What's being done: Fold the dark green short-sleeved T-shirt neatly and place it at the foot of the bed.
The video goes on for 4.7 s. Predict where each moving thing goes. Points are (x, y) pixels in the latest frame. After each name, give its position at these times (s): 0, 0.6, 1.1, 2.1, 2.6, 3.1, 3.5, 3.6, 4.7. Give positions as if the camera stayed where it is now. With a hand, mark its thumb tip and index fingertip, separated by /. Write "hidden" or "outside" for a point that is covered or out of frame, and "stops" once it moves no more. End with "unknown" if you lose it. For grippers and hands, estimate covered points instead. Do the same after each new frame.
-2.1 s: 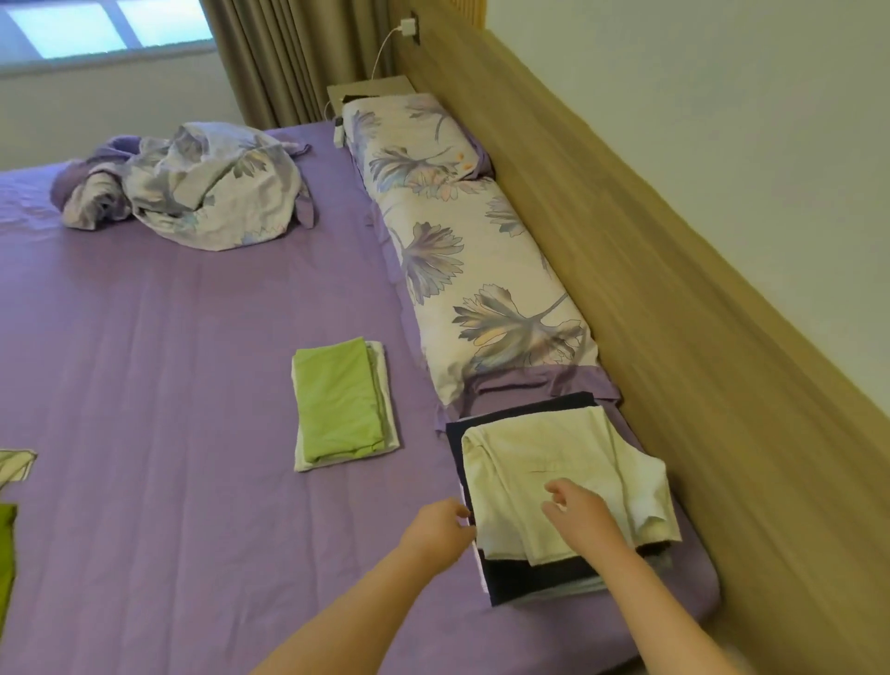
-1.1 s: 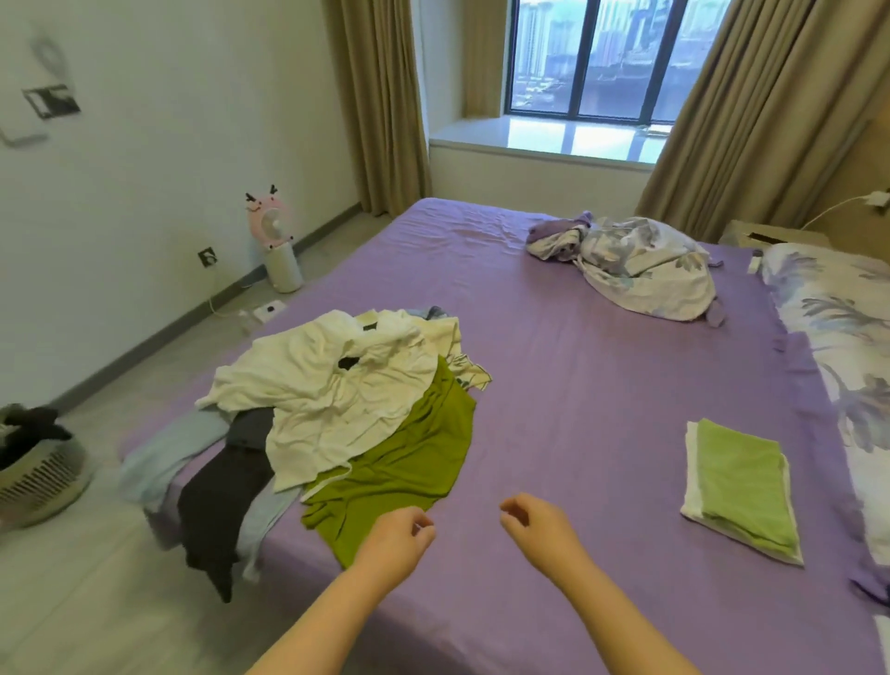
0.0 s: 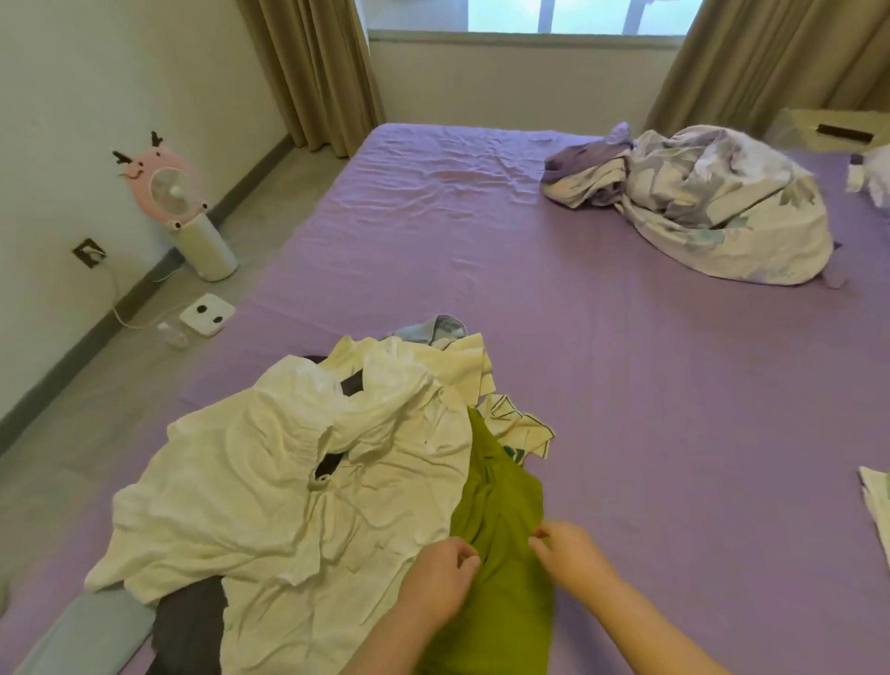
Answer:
dark green short-sleeved T-shirt: (501, 571) (508, 576) (500, 518) hidden hidden hidden hidden hidden hidden
left hand: (476, 549)/(480, 548) (493, 488)/(486, 487) (504, 359)/(511, 363) unknown
right hand: (530, 534)/(533, 539) (526, 494)/(527, 492) (634, 368)/(627, 371) unknown

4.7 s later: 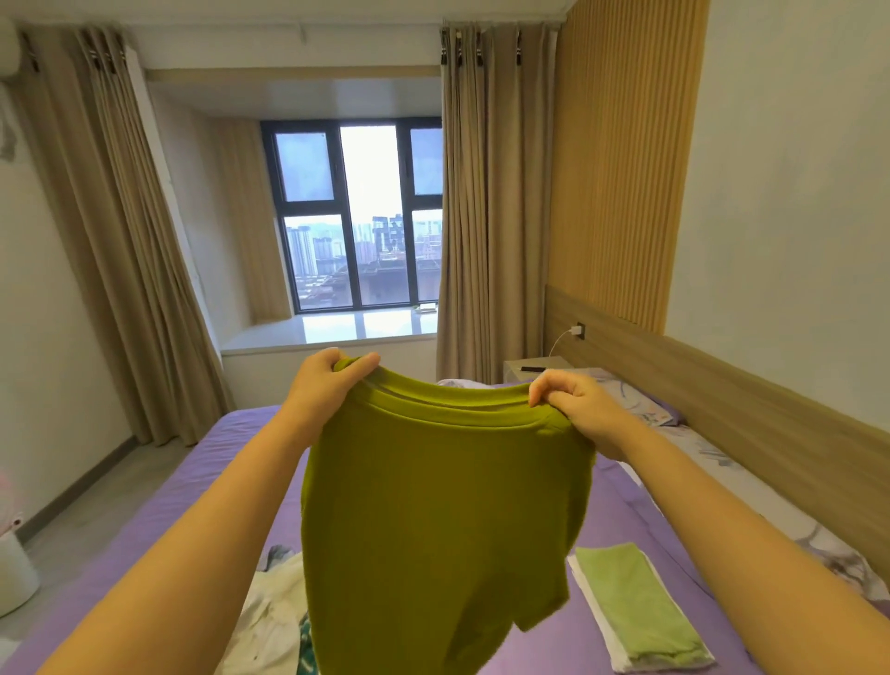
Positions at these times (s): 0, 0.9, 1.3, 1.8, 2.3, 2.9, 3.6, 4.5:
dark green short-sleeved T-shirt: (438, 529) (437, 562) (436, 570) (439, 542) (430, 530) (420, 534) (450, 588) outside
left hand: (379, 354)/(349, 375) (379, 391)/(343, 408) (434, 411)/(429, 398) (371, 380)/(383, 373) (284, 372)/(298, 366) (353, 394)/(356, 391) (351, 479)/(354, 476) (408, 603)/(402, 640)
right hand: (540, 392)/(525, 402) (492, 411)/(493, 411) (448, 387)/(429, 379) (463, 398)/(457, 394) (500, 416)/(490, 407) (504, 402)/(519, 405) (551, 439)/(559, 457) (607, 539)/(610, 560)

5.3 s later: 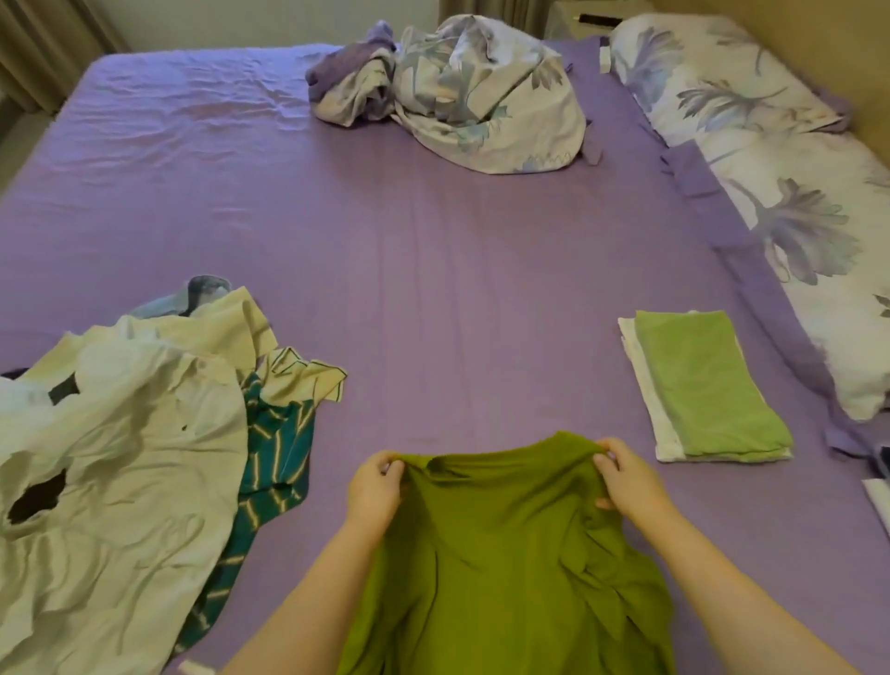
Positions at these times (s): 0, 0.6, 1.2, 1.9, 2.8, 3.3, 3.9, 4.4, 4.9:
dark green short-sleeved T-shirt: (508, 585) (488, 450) (484, 467) (490, 443) (491, 461) (468, 460) (453, 459) (448, 457) (468, 460)
left hand: (395, 464)/(409, 464) (382, 326)/(389, 326) (533, 381)/(524, 355) (575, 373)/(551, 342) (386, 408)/(376, 396) (349, 402)/(342, 401) (305, 419)/(297, 423) (257, 418)/(245, 422) (218, 422)/(218, 425)
right hand: (596, 458)/(586, 455) (559, 302)/(556, 305) (597, 428)/(607, 410) (671, 367)/(697, 371) (420, 395)/(418, 364) (366, 355)/(368, 351) (372, 353)/(375, 349) (355, 354)/(352, 344) (384, 457)/(382, 422)

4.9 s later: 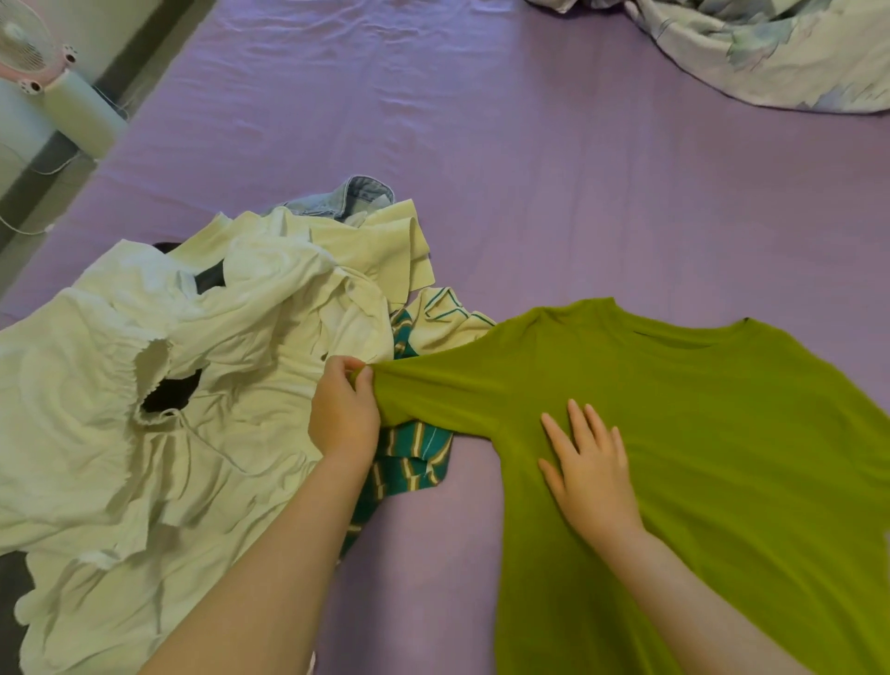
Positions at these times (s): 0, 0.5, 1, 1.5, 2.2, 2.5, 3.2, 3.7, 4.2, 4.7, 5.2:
dark green short-sleeved T-shirt: (688, 522) (701, 553) (729, 616) (714, 625) (695, 623) (698, 605) (713, 638) (705, 624) outside (710, 673) (695, 635)
left hand: (363, 364)/(362, 367) (494, 570)/(470, 552) outside outside outside outside outside outside outside outside outside
right hand: (542, 463)/(547, 416) (548, 583)/(547, 519) outside/(599, 669) outside outside outside outside outside outside outside outside

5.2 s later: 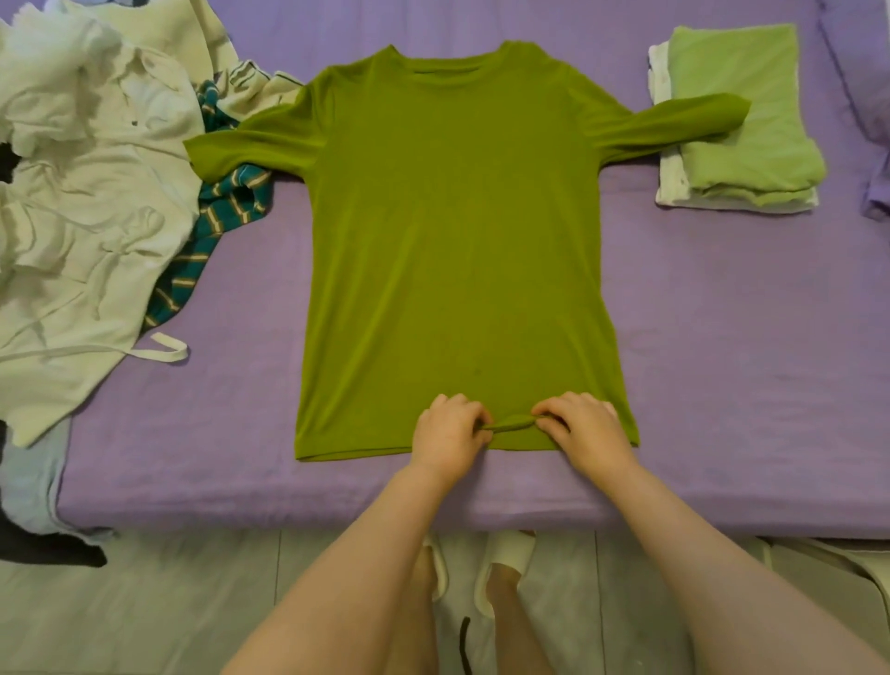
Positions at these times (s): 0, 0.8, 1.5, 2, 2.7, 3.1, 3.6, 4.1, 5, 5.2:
dark green short-sleeved T-shirt: (456, 250) (457, 250) (459, 190) (468, 159) (478, 143) (465, 182) (449, 172) (449, 193) (454, 210) (453, 209)
left hand: (489, 425)/(487, 414) (507, 323)/(498, 331) (566, 165)/(571, 142) (583, 102)/(602, 81) (577, 55)/(585, 77) (516, 123)/(499, 135) (460, 109)/(454, 110) (439, 150)/(419, 126) (552, 174)/(565, 166) (531, 173)/(517, 155)
right hand: (535, 414)/(529, 406) (540, 324)/(535, 328) (649, 108)/(652, 96) (675, 72)/(688, 83) (627, 78)/(632, 63) (601, 91)/(591, 87) (574, 81)/(583, 63) (541, 139)/(553, 127) (587, 170)/(591, 171) (583, 170)/(575, 150)

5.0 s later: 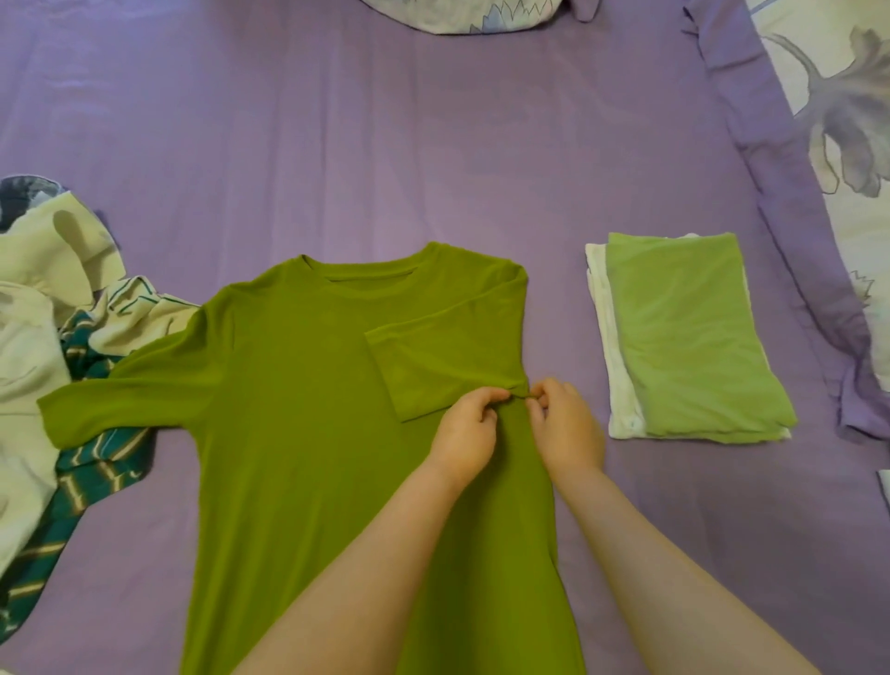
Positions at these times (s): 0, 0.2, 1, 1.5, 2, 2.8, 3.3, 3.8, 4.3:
dark green short-sleeved T-shirt: (373, 466) (371, 465) (356, 467) (310, 450) (274, 455) (257, 453) (303, 445) (266, 465) (366, 453)
left hand: (487, 411)/(504, 393) (463, 412)/(448, 377) (125, 420)/(117, 410) (70, 393)/(61, 398) (68, 424)/(43, 423) (36, 398)/(26, 397) (80, 404)/(37, 385) (102, 346)/(80, 304) (206, 405)/(228, 372)
right hand: (528, 397)/(534, 393) (524, 403)/(514, 374) (245, 396)/(243, 364) (166, 336)/(177, 331) (133, 350)/(148, 351) (117, 353)/(117, 358) (162, 373)/(190, 322) (146, 314)/(146, 342) (275, 357)/(340, 321)

